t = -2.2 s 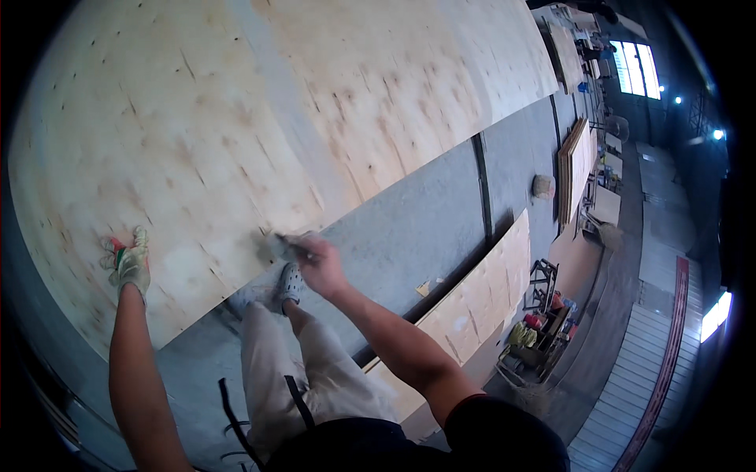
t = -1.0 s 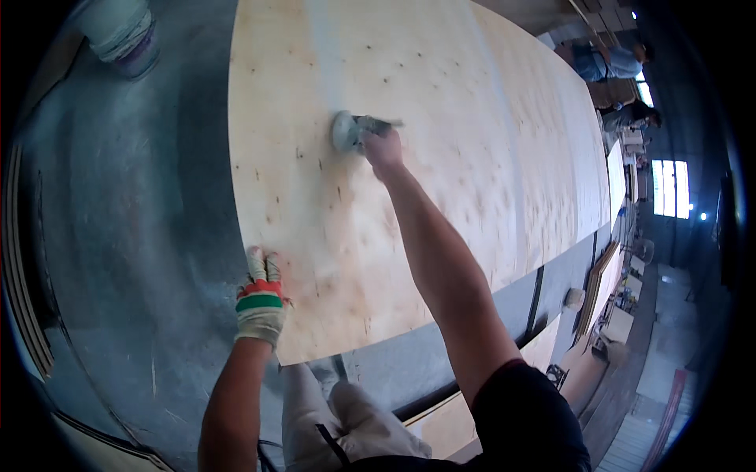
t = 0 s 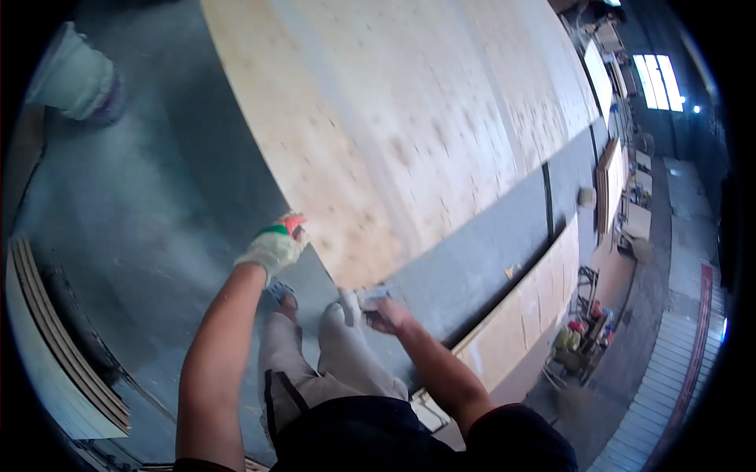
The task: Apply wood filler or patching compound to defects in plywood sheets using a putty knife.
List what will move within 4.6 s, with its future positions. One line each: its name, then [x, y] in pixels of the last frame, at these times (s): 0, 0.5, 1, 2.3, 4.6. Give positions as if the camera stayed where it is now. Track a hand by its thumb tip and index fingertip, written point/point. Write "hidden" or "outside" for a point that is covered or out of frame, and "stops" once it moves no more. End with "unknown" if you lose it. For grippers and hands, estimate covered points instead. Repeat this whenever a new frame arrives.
putty knife: [370, 300] [120, 35] hidden outside [54, 67]
plywood sheet: hidden outside outside hidden [415, 56]
left hand: [299, 236]/[290, 210] [135, 295]/[137, 298] [60, 155]/[70, 157] unknown
right hand: [362, 298]/[353, 293] [108, 42]/[104, 56] [52, 88]/[56, 89] outside [56, 61]/[60, 58]

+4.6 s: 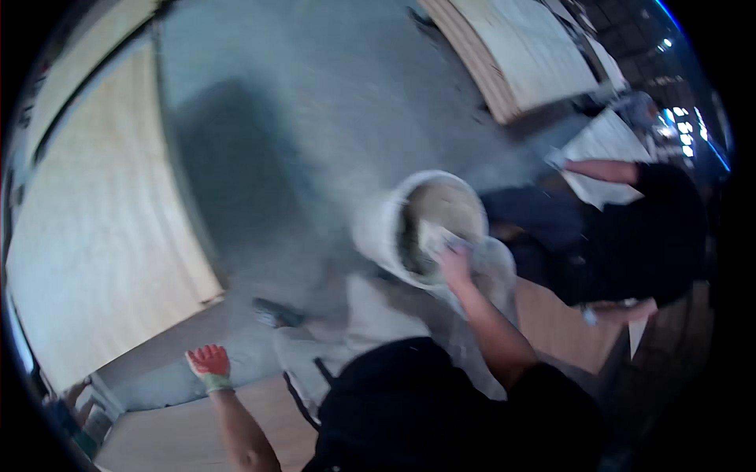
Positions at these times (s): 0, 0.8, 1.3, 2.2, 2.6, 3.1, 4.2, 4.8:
putty knife: [439, 241] [426, 237] outside outside [319, 460] outside outside outside
left hand: [192, 346]/[203, 341] [385, 374]/[379, 363] [397, 466]/[391, 463] outside outside outside outside outside
right hand: [439, 249]/[437, 255] [437, 235]/[428, 233] outside outside [316, 466]/[317, 457] outside outside outside

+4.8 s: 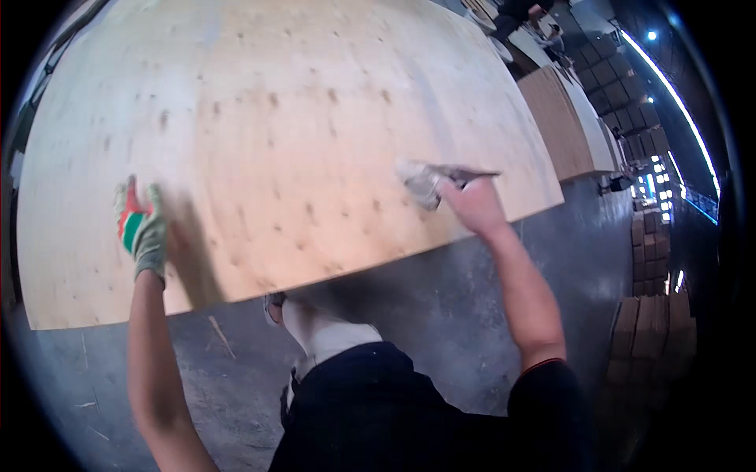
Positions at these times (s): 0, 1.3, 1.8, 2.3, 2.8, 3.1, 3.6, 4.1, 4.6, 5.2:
putty knife: [446, 178] [179, 287] [75, 107] [69, 196] [83, 300] [169, 288] [76, 334] [52, 342] hidden [102, 7]
left hand: [152, 194]/[132, 185] [61, 260]/[51, 248] [34, 279]/[27, 275] [34, 273]/[28, 270] [37, 277]/[38, 269] [40, 280]/[42, 273] [43, 283]/[48, 277] [24, 231]/[31, 230] [24, 162]/[28, 163] unknown
right hand: [436, 183]/[435, 178] [168, 286]/[181, 275] [72, 112]/[79, 111] [71, 200]/[69, 194] [80, 306]/[89, 309] [161, 286]/[172, 284] [72, 333]/[78, 333] [52, 340]/[53, 333] unknown

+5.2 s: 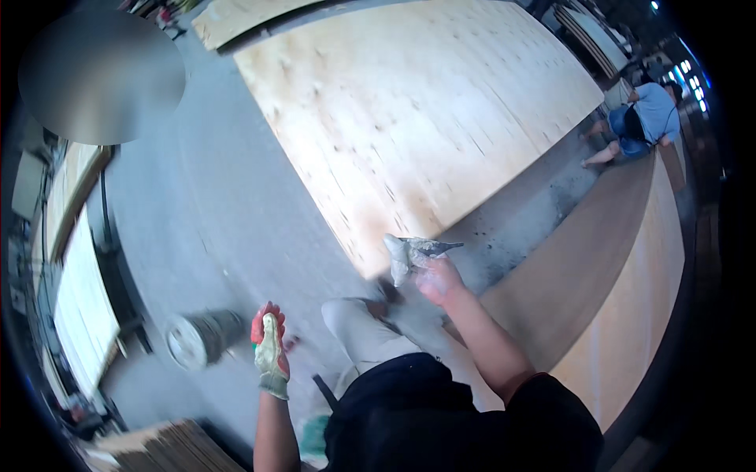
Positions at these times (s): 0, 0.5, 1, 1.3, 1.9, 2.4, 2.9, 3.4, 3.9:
putty knife: [425, 249] [277, 79] [253, 58] [260, 56] [293, 79] [335, 105] [321, 28] [442, 62] [397, 25]
left hand: [266, 315]/[267, 303] [167, 236]/[171, 245] [149, 127]/[148, 138] [205, 23]/[206, 28] [353, 20]/[371, 17] [398, 36]/[418, 35] [404, 40]/[416, 40] [468, 25]/[483, 27] [469, 30]/[484, 31]
right hand: [416, 254]/[410, 244] [268, 77]/[269, 77] [243, 60]/[251, 58] [257, 49]/[260, 52] [299, 73]/[299, 80] [331, 102]/[335, 107] [319, 26]/[322, 30] [442, 59]/[442, 65] [393, 23]/[400, 26]

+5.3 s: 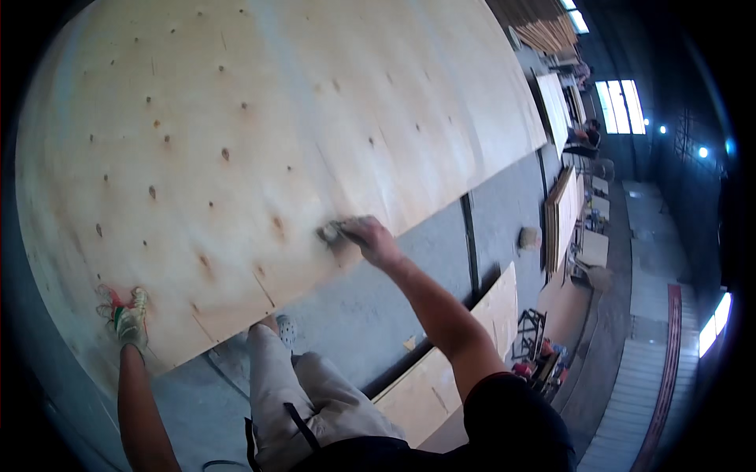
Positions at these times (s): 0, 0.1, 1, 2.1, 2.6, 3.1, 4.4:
putty knife: [344, 231] [342, 267] [97, 124] [118, 403] hidden hidden hidden
left hand: [139, 293]/[107, 288] [142, 287]/[109, 280] [98, 337]/[72, 303] [70, 336]/[68, 315] unknown
right hand: [346, 237]/[338, 228] [346, 271]/[342, 262] [90, 131]/[90, 126] [109, 404]/[107, 391] unknown

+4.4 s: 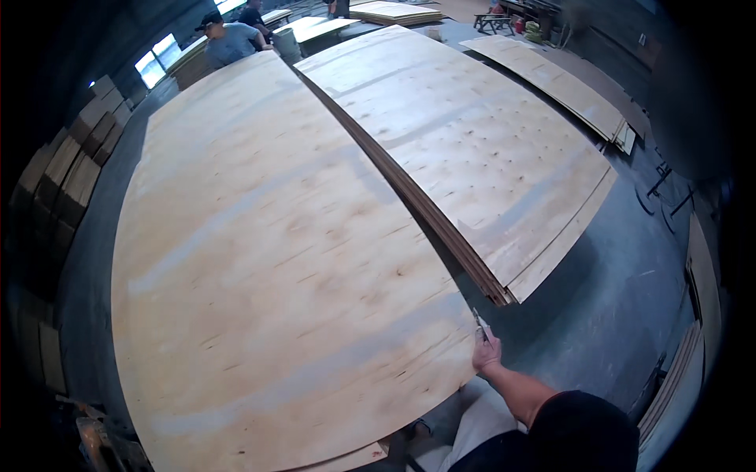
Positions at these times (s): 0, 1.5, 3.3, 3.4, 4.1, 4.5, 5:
putty knife: [481, 327] [521, 352] [420, 471] outside [219, 402] [170, 429] [176, 444]
plywood sheet: [283, 242] [413, 167] stops
left hand: outside/[275, 467] [448, 228]/[444, 223] outside outside outside [151, 458]/[158, 460] [125, 349]/[124, 338]
right hand: [476, 333]/[477, 324] [514, 351]/[514, 351] outside/[420, 468] outside/[371, 471] [215, 398]/[211, 389] [170, 424]/[168, 423] [172, 441]/[179, 444]

